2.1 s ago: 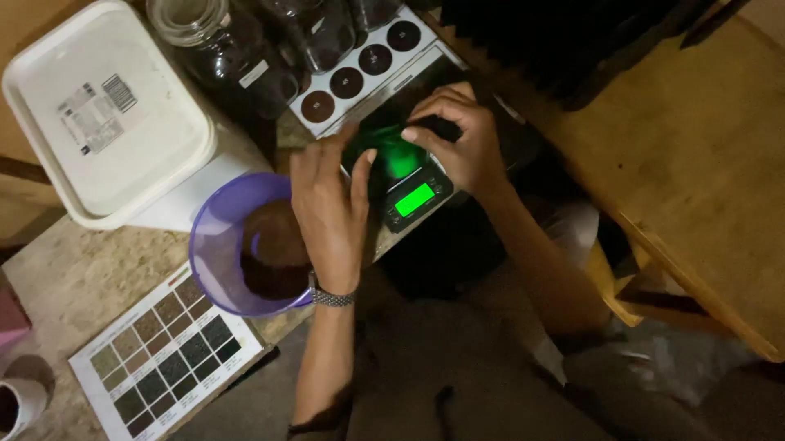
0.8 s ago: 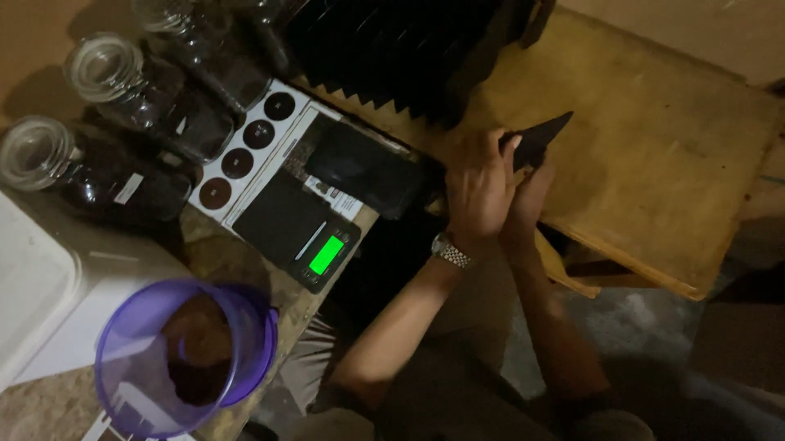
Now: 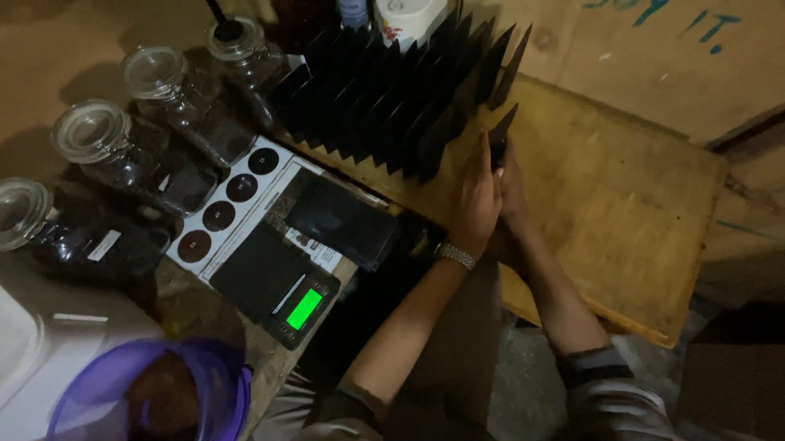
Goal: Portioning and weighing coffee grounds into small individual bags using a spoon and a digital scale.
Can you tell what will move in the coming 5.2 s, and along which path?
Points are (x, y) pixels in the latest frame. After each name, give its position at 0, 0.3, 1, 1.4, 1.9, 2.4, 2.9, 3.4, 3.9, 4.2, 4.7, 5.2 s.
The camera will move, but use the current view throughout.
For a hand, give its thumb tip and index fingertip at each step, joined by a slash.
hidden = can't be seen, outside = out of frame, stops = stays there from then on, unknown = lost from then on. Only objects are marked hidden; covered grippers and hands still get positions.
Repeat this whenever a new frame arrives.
black coffee pouch: (500, 135) (495, 119) (490, 112) (484, 111) (469, 113) stops
black coffee pouch: (341, 220) (341, 220) (341, 220) (341, 220) (341, 220) (341, 220) (325, 222) (319, 229) (268, 260) (263, 260) (264, 263) (275, 259)
left hand: (502, 169)/(486, 130) (500, 149)/(480, 106) (495, 149)/(472, 113) (516, 179)/(491, 137) (462, 263)/(459, 242) (362, 295)/(358, 269) (281, 315)/(274, 290) (300, 277)/(307, 266) (273, 275)/(274, 314) (267, 276)/(268, 311) (271, 282)/(279, 302) (265, 281)/(222, 295)
right hand: (480, 168)/(507, 130) (479, 157)/(497, 115) (477, 146)/(489, 108) (483, 123)/(483, 100) (469, 178)/(479, 144) (396, 214)/(397, 201) (324, 265)/(342, 203) (305, 278)/(342, 202) (324, 253)/(327, 234) (321, 257)/(317, 249) (319, 260)/(316, 256) (313, 267)/(316, 264)

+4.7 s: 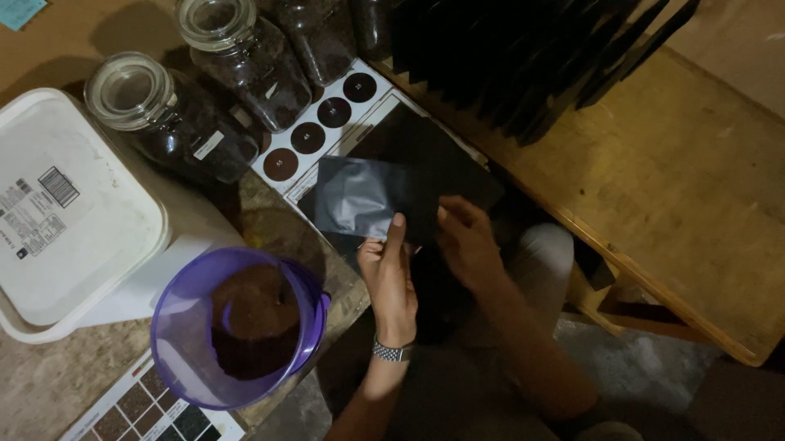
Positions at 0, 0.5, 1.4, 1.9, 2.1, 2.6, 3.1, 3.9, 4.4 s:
black coffee pouch: (374, 200) (381, 197) (369, 206) (369, 207) (362, 204) (369, 210) (433, 186) (439, 196) (445, 193)
left hand: (401, 221)/(406, 244) (392, 219)/(341, 224) (401, 236)/(403, 233) (405, 228)/(395, 211) (362, 225)/(378, 220) (393, 202)/(367, 212) (363, 215)/(374, 216) (389, 244)/(367, 215) (382, 241)/(377, 234)
right hand: (436, 208)/(432, 203) (437, 214)/(438, 212) (414, 221)/(416, 227) (424, 220)/(422, 215) (407, 223)/(411, 218) (401, 240)/(413, 234) (482, 159)/(486, 186) (487, 156)/(486, 182) (495, 163)/(493, 182)

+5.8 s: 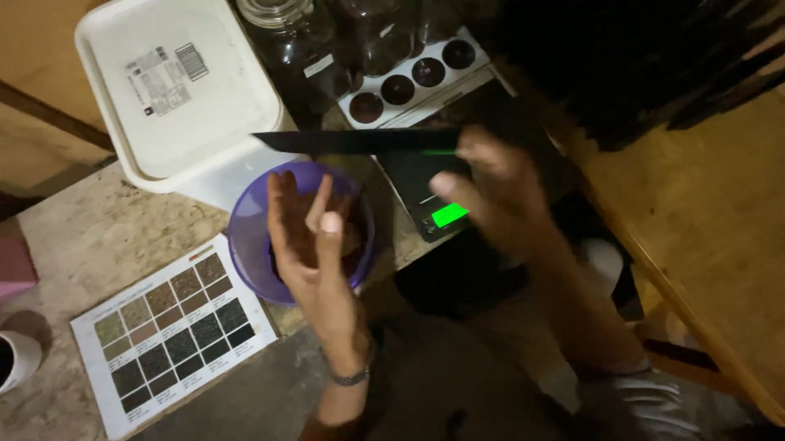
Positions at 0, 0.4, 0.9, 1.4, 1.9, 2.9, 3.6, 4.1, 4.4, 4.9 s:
black coffee pouch: (365, 142) (217, 227) (204, 229) (190, 236) (198, 234) (191, 252) (211, 245) (211, 247) (187, 259) (180, 265)
metal spoon: (352, 211) (338, 213) (321, 215) (304, 218) (334, 231) (334, 208) (319, 204) (286, 218) (295, 204) (320, 231)
left hand: (333, 216)/(268, 181) (265, 220)/(222, 206) (277, 239)/(190, 231) (239, 242)/(190, 221) (253, 246)/(183, 226) (213, 250)/(201, 233) (247, 240)/(217, 223) (243, 243)/(220, 224) (211, 252)/(201, 235) (207, 260)/(190, 240)
right hand: (447, 181)/(451, 163) (308, 277)/(276, 232) (324, 213)/(327, 208) (313, 195)/(307, 197) (322, 232)/(325, 224) (337, 203)/(335, 204) (319, 197)/(317, 197) (274, 226)/(287, 215) (309, 201)/(318, 193) (322, 216)/(327, 225)

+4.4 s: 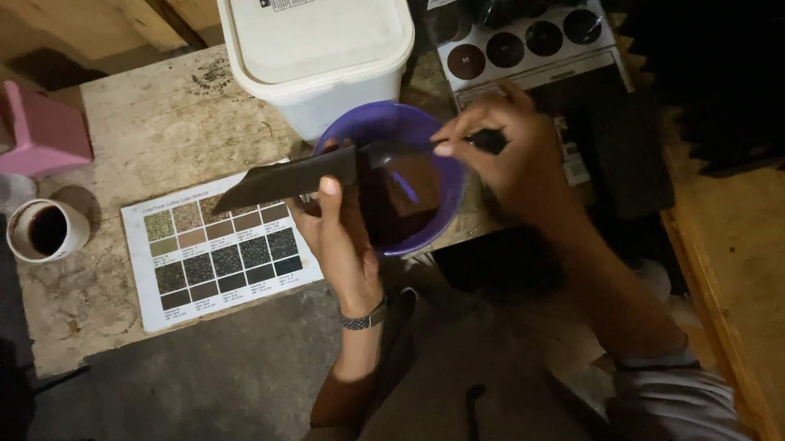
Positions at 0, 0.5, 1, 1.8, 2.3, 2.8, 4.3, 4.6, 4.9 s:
black coffee pouch: (292, 179) (287, 185) (284, 186) (286, 179) (293, 172) (282, 177) (262, 174) (261, 173) (256, 176)
metal spoon: (407, 149) (401, 184) (408, 198) (426, 146) (388, 147) (377, 145) (392, 211) (394, 211) (404, 190)
left hand: (329, 179)/(301, 157) (325, 186)/(294, 159) (323, 189)/(288, 158) (324, 178)/(289, 153) (342, 175)/(304, 152) (317, 177)/(299, 156) (306, 174)/(264, 158) (302, 177)/(263, 159) (274, 178)/(264, 162)
right hand: (436, 150)/(452, 144) (417, 169)/(419, 179) (422, 190)/(424, 199) (442, 136)/(459, 141) (396, 142)/(424, 145) (384, 150)/(412, 154) (422, 207)/(398, 210) (428, 191)/(395, 206) (448, 177)/(418, 185)

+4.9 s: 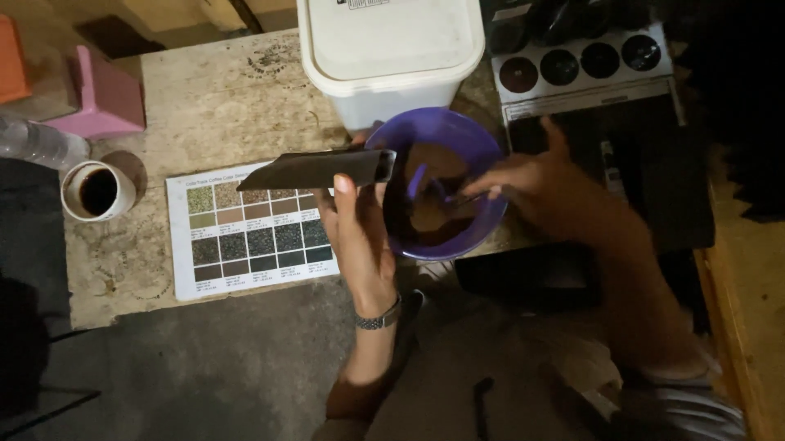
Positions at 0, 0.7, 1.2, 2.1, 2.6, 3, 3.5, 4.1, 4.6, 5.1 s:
black coffee pouch: (319, 169) (348, 165) (337, 172) (310, 175) (334, 171) (366, 172) (354, 180) (441, 174) (441, 148) (448, 147)
metal spoon: (451, 197) (462, 153) (447, 145) (428, 199) (478, 158) (442, 163) (481, 155) (473, 169) (468, 179) (468, 179)
left hand: (339, 174)/(325, 156) (388, 173)/(355, 148) (365, 182)/(336, 158) (345, 187)/(309, 179) (370, 178)/(327, 155) (410, 184)/(379, 152) (349, 207)/(389, 157) (397, 176)/(457, 164) (407, 189)/(324, 156) (426, 193)/(355, 145)
right hand: (498, 190)/(466, 194) (515, 133)/(471, 145) (480, 148)/(465, 143) (453, 195)/(432, 199) (520, 161)/(496, 154) (456, 176)/(449, 170) (531, 170)/(514, 152) (479, 187)/(484, 175) (494, 136)/(497, 127) (507, 137)/(517, 126)

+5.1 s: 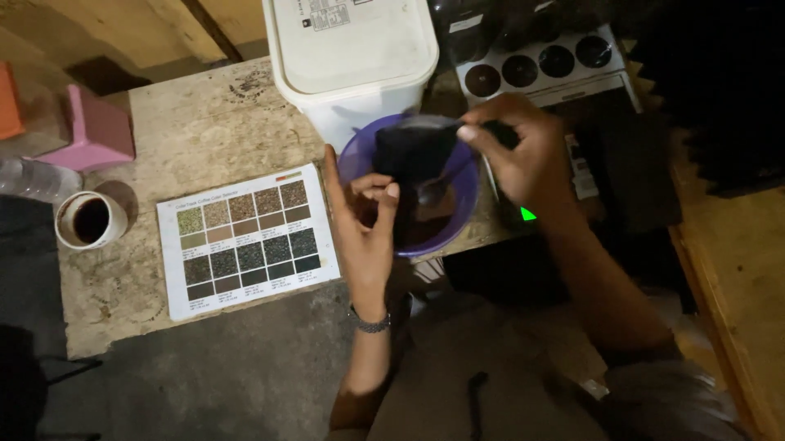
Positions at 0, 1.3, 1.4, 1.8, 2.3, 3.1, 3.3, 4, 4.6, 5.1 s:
black coffee pouch: (416, 148) (550, 133) stops
left hand: (393, 187)/(325, 149) (445, 180)/(412, 150) (447, 179)/(412, 151) (447, 184)/(420, 155) (447, 183)/(423, 159) (445, 184)/(425, 164) (449, 184)/(428, 164) (441, 190)/(425, 169) (443, 191)/(432, 172) (554, 149)/(537, 107)
right hand: (460, 130)/(467, 119) (628, 114)/(633, 97) (640, 120)/(652, 106) (612, 178)/(652, 154) (611, 178)/(654, 159) (614, 177)/(664, 158) (616, 181)/(663, 163) (619, 180)/(658, 165) (640, 160)/(664, 157) (601, 128)/(606, 113)

